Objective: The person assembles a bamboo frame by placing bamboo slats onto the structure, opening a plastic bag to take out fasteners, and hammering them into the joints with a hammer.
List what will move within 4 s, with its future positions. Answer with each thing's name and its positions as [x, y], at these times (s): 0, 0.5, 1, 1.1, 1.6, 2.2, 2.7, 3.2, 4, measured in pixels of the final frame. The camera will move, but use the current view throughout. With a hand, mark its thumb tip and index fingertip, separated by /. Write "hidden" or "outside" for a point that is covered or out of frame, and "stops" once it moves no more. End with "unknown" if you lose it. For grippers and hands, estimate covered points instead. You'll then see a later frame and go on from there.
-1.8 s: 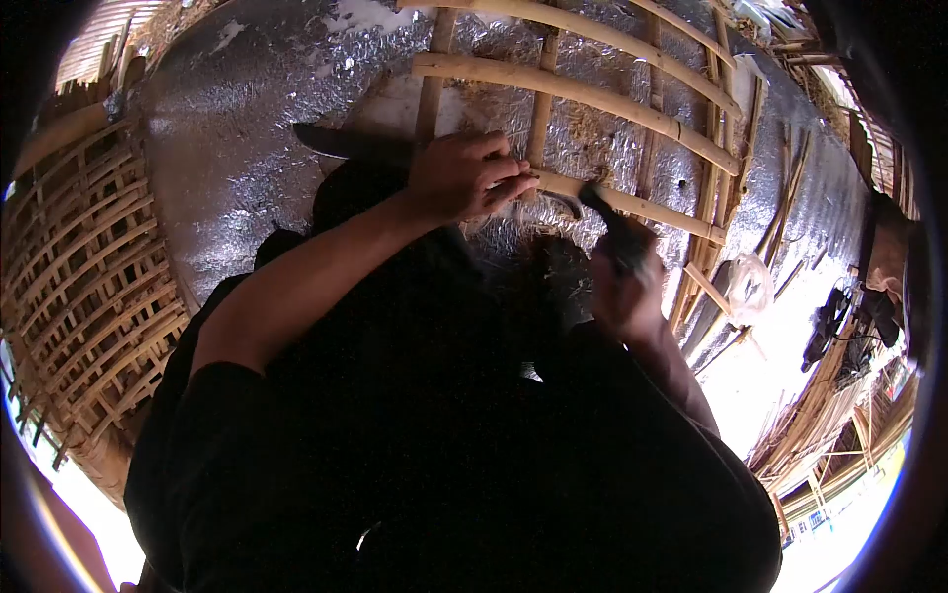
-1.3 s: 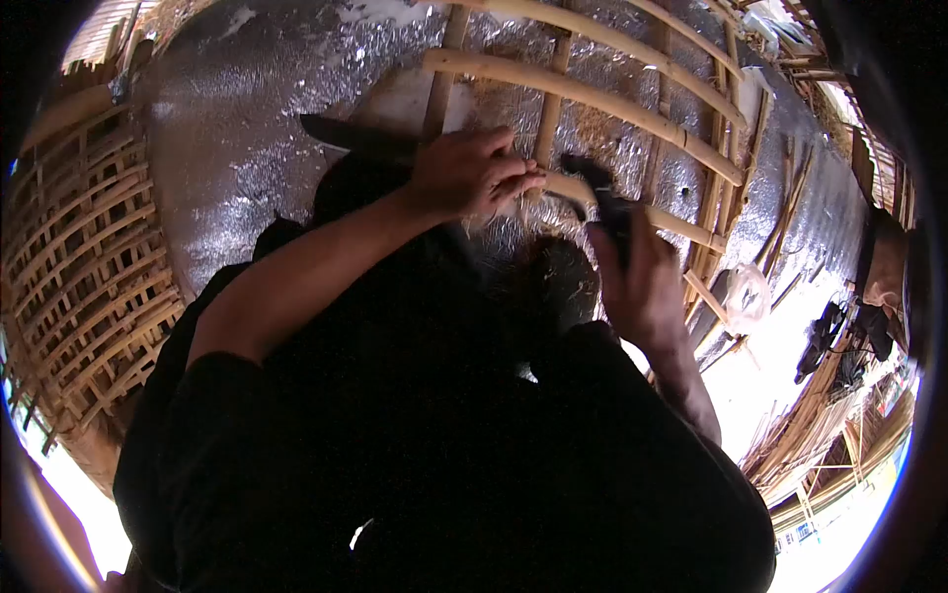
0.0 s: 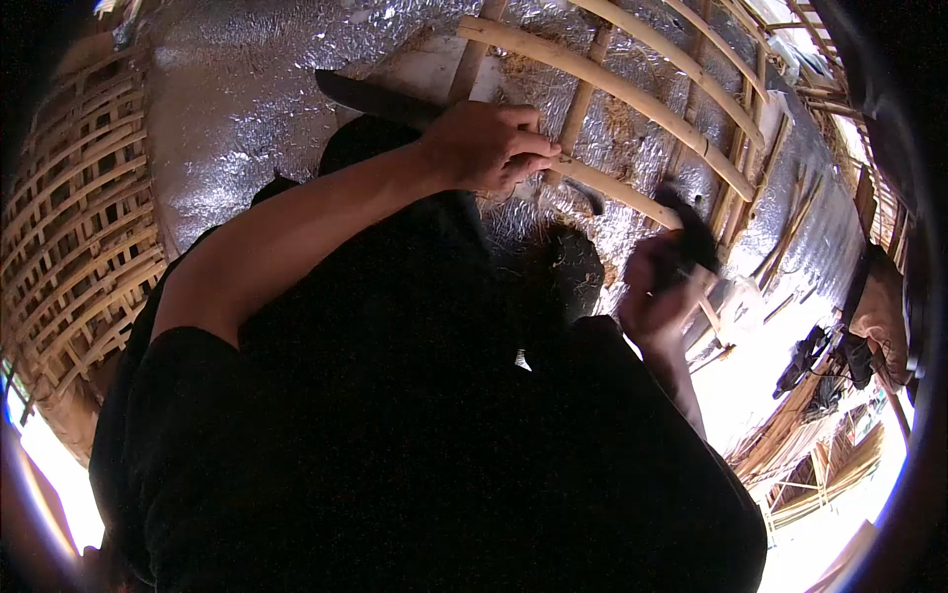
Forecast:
black claw hammer: [687, 240] [637, 188] [753, 276] [604, 201] [736, 246] [712, 228] [702, 235] [686, 209] [728, 244]
left hand: [541, 167]/[548, 154] [542, 164]/[550, 147] [543, 164]/[553, 151] [540, 163]/[551, 150] [540, 170]/[549, 156] [534, 164]/[543, 152] [535, 166]/[551, 148] [531, 173]/[547, 159] [516, 164]/[551, 151]
right hand: [633, 243]/[656, 213] [630, 228]/[646, 207] [673, 249]/[674, 231] [593, 239]/[612, 224] [655, 238]/[654, 223] [656, 245]/[663, 230] [637, 236]/[655, 218] [637, 242]/[649, 230] [609, 246]/[627, 225]

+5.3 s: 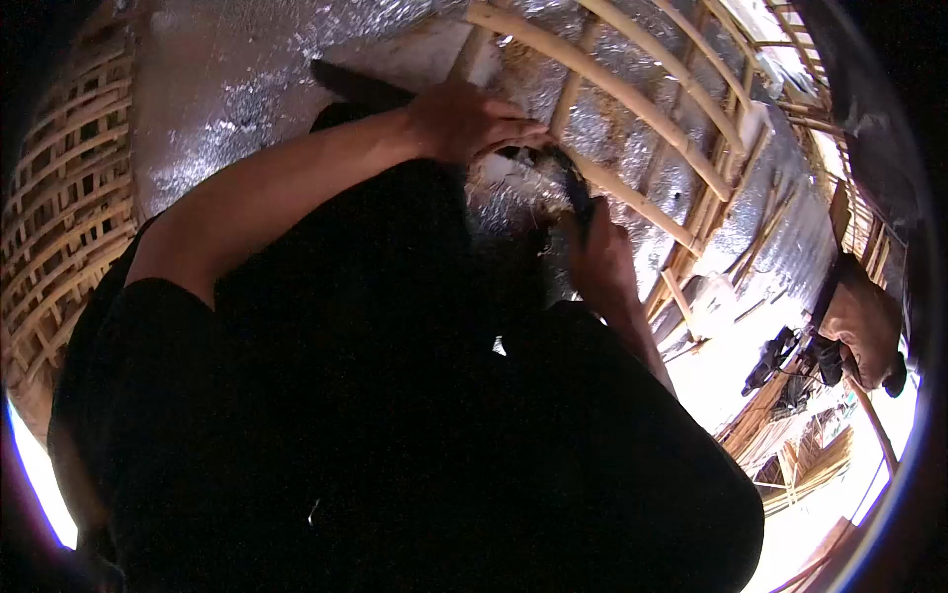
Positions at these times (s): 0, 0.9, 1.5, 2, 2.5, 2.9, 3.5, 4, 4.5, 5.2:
black claw hammer: [576, 190] [654, 290] [573, 262] [565, 254] [553, 265] [569, 234] [552, 229] [525, 234] [498, 236] [558, 210]
left hand: [513, 141]/[547, 126] [493, 207]/[526, 195] [472, 181]/[497, 165] [485, 211]/[501, 181] stops
right hand: [573, 223]/[583, 218] [580, 266]/[591, 255] [543, 262]/[563, 237] [544, 268]/[560, 259] [544, 284]/[569, 266] [569, 253]/[580, 229] [542, 247]/[565, 222] [518, 260]/[532, 226] [528, 223]/[521, 209] [517, 214]/[549, 210]

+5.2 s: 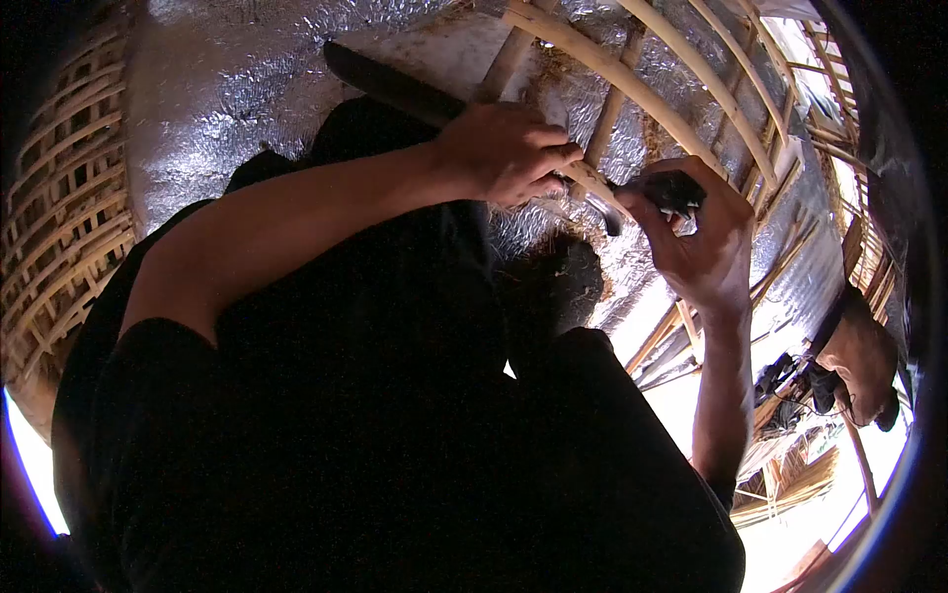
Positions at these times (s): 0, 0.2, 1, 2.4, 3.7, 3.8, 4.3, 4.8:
black claw hammer: [670, 193] [664, 192] [658, 184] [635, 205] [608, 187] [609, 187] [617, 187] [650, 293]
left hand: [555, 189]/[574, 151] [555, 191]/[574, 154] [557, 191]/[576, 154] [559, 187]/[564, 146] [592, 110]/[553, 134] [590, 114]/[554, 126] [583, 112]/[548, 126] [573, 94]/[532, 88]
right hand: [622, 193]/[656, 191] [621, 193]/[648, 182] [612, 179]/[652, 173] [649, 226]/[662, 217] [633, 237]/[636, 233] [630, 243]/[631, 227] [642, 236]/[636, 235] [653, 313]/[669, 303]

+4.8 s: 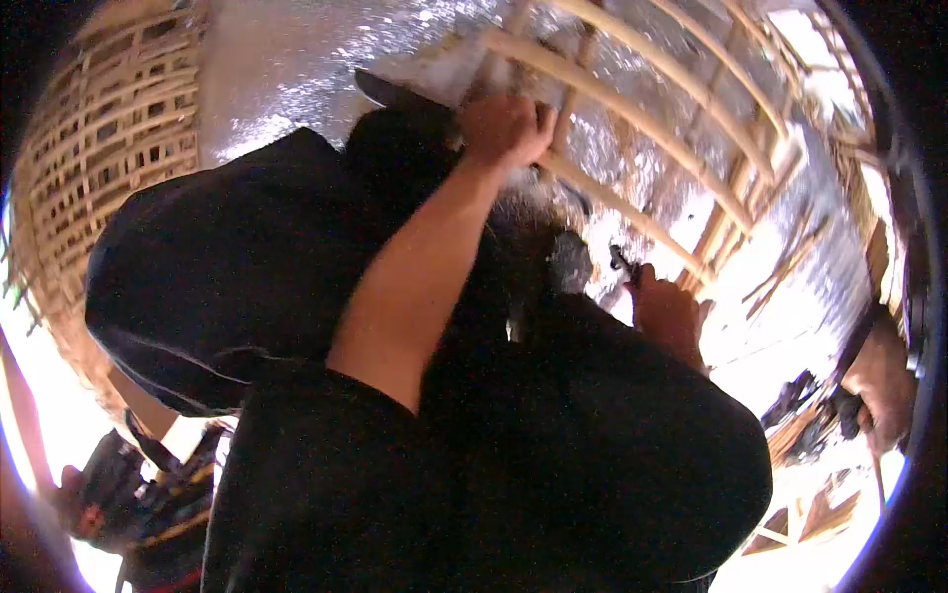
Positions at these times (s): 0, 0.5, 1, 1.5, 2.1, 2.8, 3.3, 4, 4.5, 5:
black claw hammer: [630, 270] [653, 254] [664, 296] [626, 305] [604, 283] stops
left hand: [540, 96]/[513, 95] [568, 119]/[544, 113] [670, 186]/[656, 169] [622, 179]/[611, 168] [622, 127]/[608, 117] [557, 178]/[537, 122] [556, 187]/[580, 119] [536, 185]/[582, 137] [553, 158]/[551, 150] [543, 159]/[563, 138]
right hand: [631, 287]/[649, 280] [645, 275]/[651, 271] [664, 299]/[666, 290] [616, 307]/[633, 308] [726, 333]/[727, 331] [722, 341]/[724, 343] [723, 343]/[729, 343] [722, 345]/[725, 340] [728, 362]/[737, 355] [586, 188]/[593, 173]

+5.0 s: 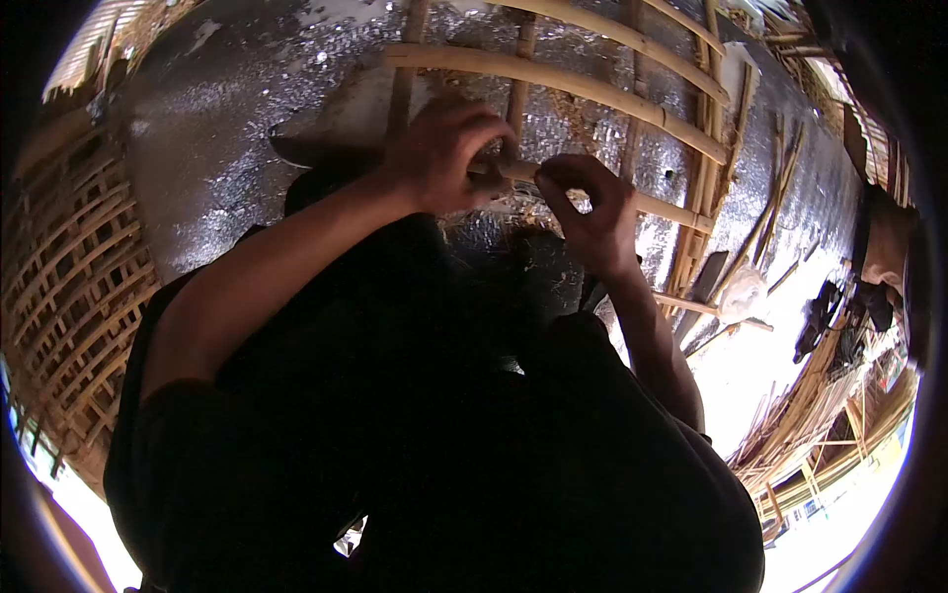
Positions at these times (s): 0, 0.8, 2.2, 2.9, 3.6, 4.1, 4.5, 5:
black claw hammer: [591, 289] [591, 289] hidden [614, 283] [563, 192] [544, 186] [554, 179] [548, 185]
small metal nail: [536, 172] [510, 166] [510, 165] [514, 165] [515, 166] [508, 163] stops
left hand: [491, 168]/[505, 138] [491, 188]/[501, 151] [501, 178]/[505, 157] [506, 179]/[509, 167] [503, 179]/[504, 166] [505, 180]/[511, 154] [488, 184]/[495, 153] [484, 180]/[494, 155]
right hand: [548, 185]/[550, 165] [524, 173]/[521, 162] [563, 193]/[571, 165] [610, 299]/[619, 276] [559, 220]/[576, 185] [538, 217]/[541, 176] [542, 210]/[541, 176] [544, 224]/[544, 195]

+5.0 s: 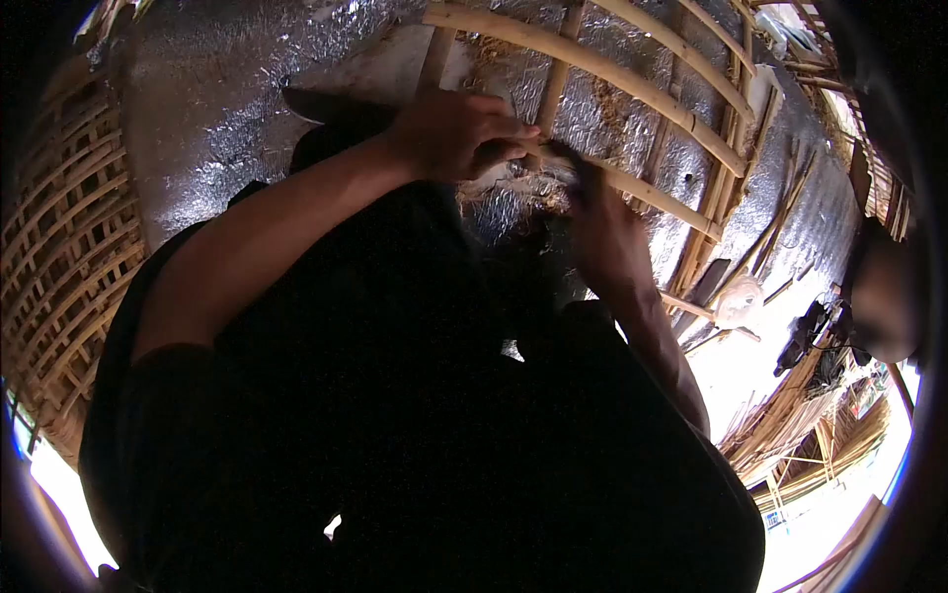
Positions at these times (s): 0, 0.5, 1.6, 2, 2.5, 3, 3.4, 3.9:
black claw hammer: [579, 170] [616, 195] [748, 220] [720, 249] [601, 180] [770, 241] [748, 289] [599, 182]
right hand: [572, 210]/[574, 180] [607, 231]/[632, 203] [700, 239]/[686, 212] [619, 216]/[629, 209] [590, 219]/[611, 205] [688, 239]/[667, 231] [701, 268]/[674, 241] [598, 221]/[614, 201]

